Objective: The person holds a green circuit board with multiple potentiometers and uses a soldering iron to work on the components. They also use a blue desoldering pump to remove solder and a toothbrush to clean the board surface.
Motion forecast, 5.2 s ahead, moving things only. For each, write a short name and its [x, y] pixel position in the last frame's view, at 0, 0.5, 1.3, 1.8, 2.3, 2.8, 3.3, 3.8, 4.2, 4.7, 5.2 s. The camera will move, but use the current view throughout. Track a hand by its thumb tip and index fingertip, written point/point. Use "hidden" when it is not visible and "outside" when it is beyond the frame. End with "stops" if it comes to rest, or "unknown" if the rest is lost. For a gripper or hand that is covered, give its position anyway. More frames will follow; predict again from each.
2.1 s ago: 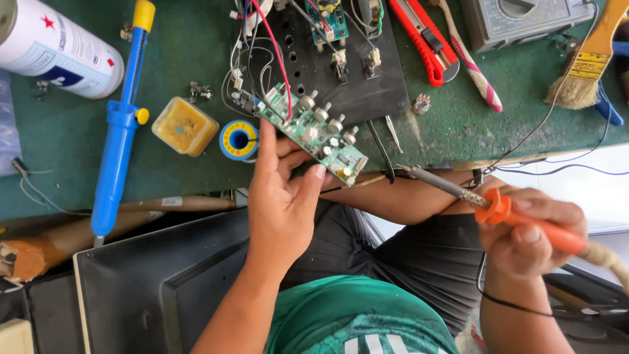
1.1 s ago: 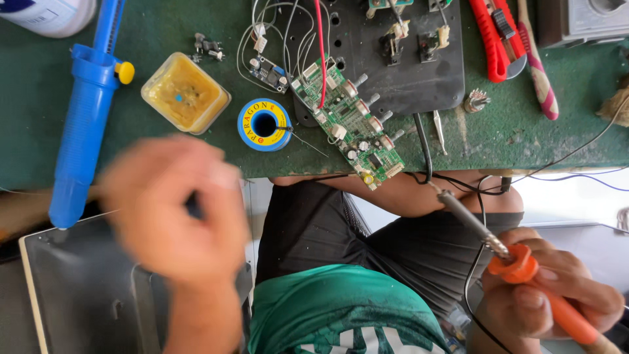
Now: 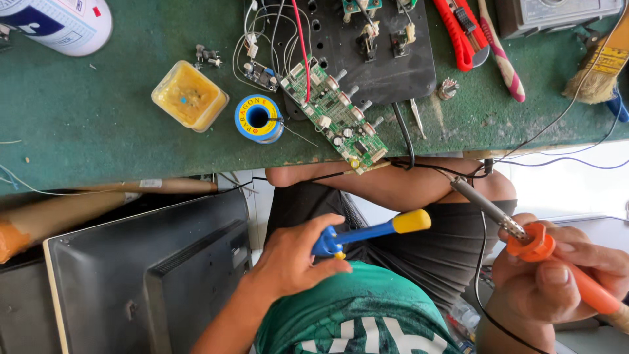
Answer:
orange-handled soldering iron: [533, 243] [504, 267] [455, 227] [443, 207] [433, 205] stops
blue desoldering pump with yellow cap: [332, 242] [367, 273] [152, 179] [259, 147] [284, 163] [292, 166] [297, 164] [300, 164] [305, 168] [315, 179] [320, 197]
left hand: [347, 267]/[341, 219] [384, 318]/[363, 250] [118, 273]/[163, 131] [258, 135]/[274, 100] [274, 135]/[307, 102] [285, 131]/[315, 103] [294, 136]/[320, 103] [298, 136]/[320, 102] [305, 129]/[326, 104] [318, 171]/[334, 134] [354, 252]/[338, 139]
right hand: [562, 265]/[568, 252] [534, 302]/[552, 281] [463, 247]/[474, 232] [450, 225]/[463, 210] [437, 224]/[449, 211] [433, 226]/[442, 210] [436, 223]/[446, 211] [432, 220]/[443, 208] [433, 218]/[444, 207] [435, 216]/[446, 206] [437, 219]/[450, 209]

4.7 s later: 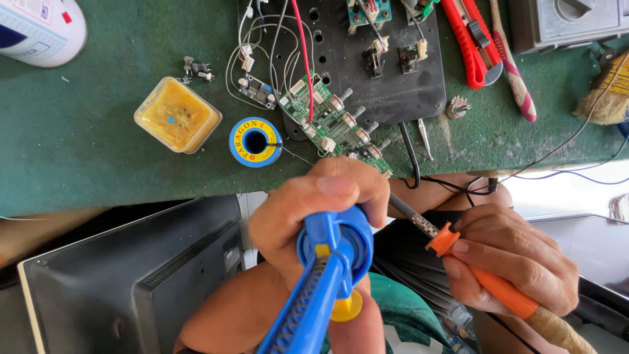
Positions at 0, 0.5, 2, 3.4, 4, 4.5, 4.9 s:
green circuit board with potentiometers: [334, 127] [334, 127] [334, 127] [324, 125] [318, 141] stops
orange-handled soldering iron: [445, 240] [448, 242] [513, 219] [513, 194] [501, 177] [497, 173] [492, 177]
blue desoldering pump with yellow cap: [329, 256] [331, 264] [60, 165] [89, 116] stops
left hand: [341, 274]/[350, 198] outside/[354, 203] [77, 211]/[21, 153] [364, 148]/[326, 82] [354, 152]/[306, 84] [352, 158]/[318, 94] [351, 155]/[314, 87]
right hand: [447, 255]/[459, 245] [449, 260]/[463, 249] [502, 243]/[516, 239] [535, 227]/[547, 202] [529, 190]/[524, 174] [528, 181]/[519, 168] [522, 184]/[513, 172]

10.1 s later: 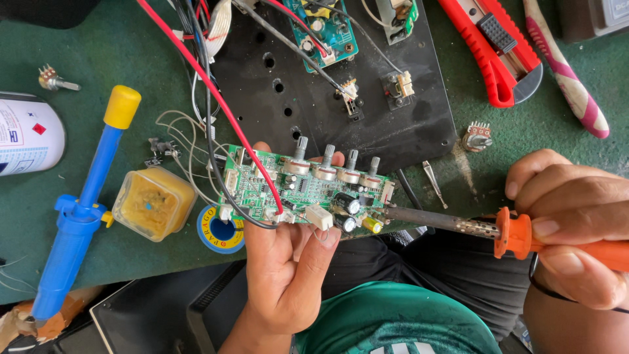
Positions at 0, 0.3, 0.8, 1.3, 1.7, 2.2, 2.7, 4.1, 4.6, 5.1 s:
green circuit board with potentiometers: [307, 189] [307, 189] [307, 188] [292, 190] [277, 187] [277, 188] [277, 191] [281, 195] stops
orange-handled soldering iron: [515, 234] [515, 234] [531, 228] [558, 212] [507, 199] [500, 205] [497, 207] stops
left hand: [329, 233]/[265, 154] [329, 234]/[265, 155] [330, 233]/[264, 154] [314, 235]/[243, 158] [308, 228]/[230, 157] [308, 222]/[217, 156] [307, 224]/[217, 160] [312, 230]/[224, 164] stops
right hand: [558, 260]/[540, 234] [556, 259]/[539, 233] [582, 250]/[561, 225] [611, 246]/[589, 212] [573, 231]/[558, 192] [542, 229]/[532, 197] [540, 230]/[525, 199] [535, 225]/[522, 197] stops

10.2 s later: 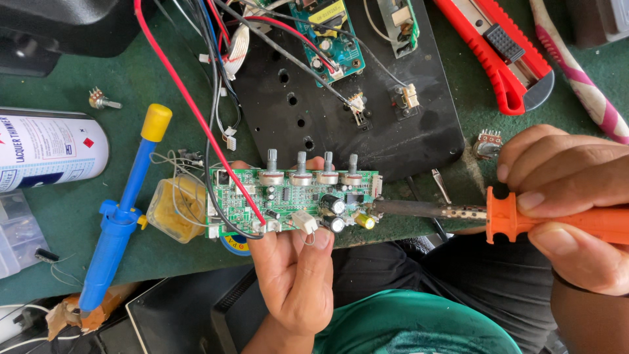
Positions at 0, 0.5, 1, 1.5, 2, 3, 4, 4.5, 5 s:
green circuit board with potentiometers: [295, 202] [294, 201] [295, 201] [295, 200] [295, 201] [295, 199] [326, 171] [337, 188] [310, 190]
orange-handled soldering iron: [505, 214] [505, 215] [513, 215] [506, 214] [507, 215] [543, 203] hidden outside hidden
left hand: [319, 236]/[244, 172] [320, 235]/[243, 171] [319, 235]/[245, 171] [320, 234]/[245, 171] [321, 235]/[245, 171] [318, 234]/[247, 168] [336, 205]/[303, 127] [343, 211]/[325, 153] [313, 224]/[307, 148]
right hand: [544, 232]/[528, 205] [547, 233]/[530, 206] [557, 234]/[542, 206] [545, 233]/[531, 205] [548, 236]/[530, 206] [598, 220]/[577, 193] unknown

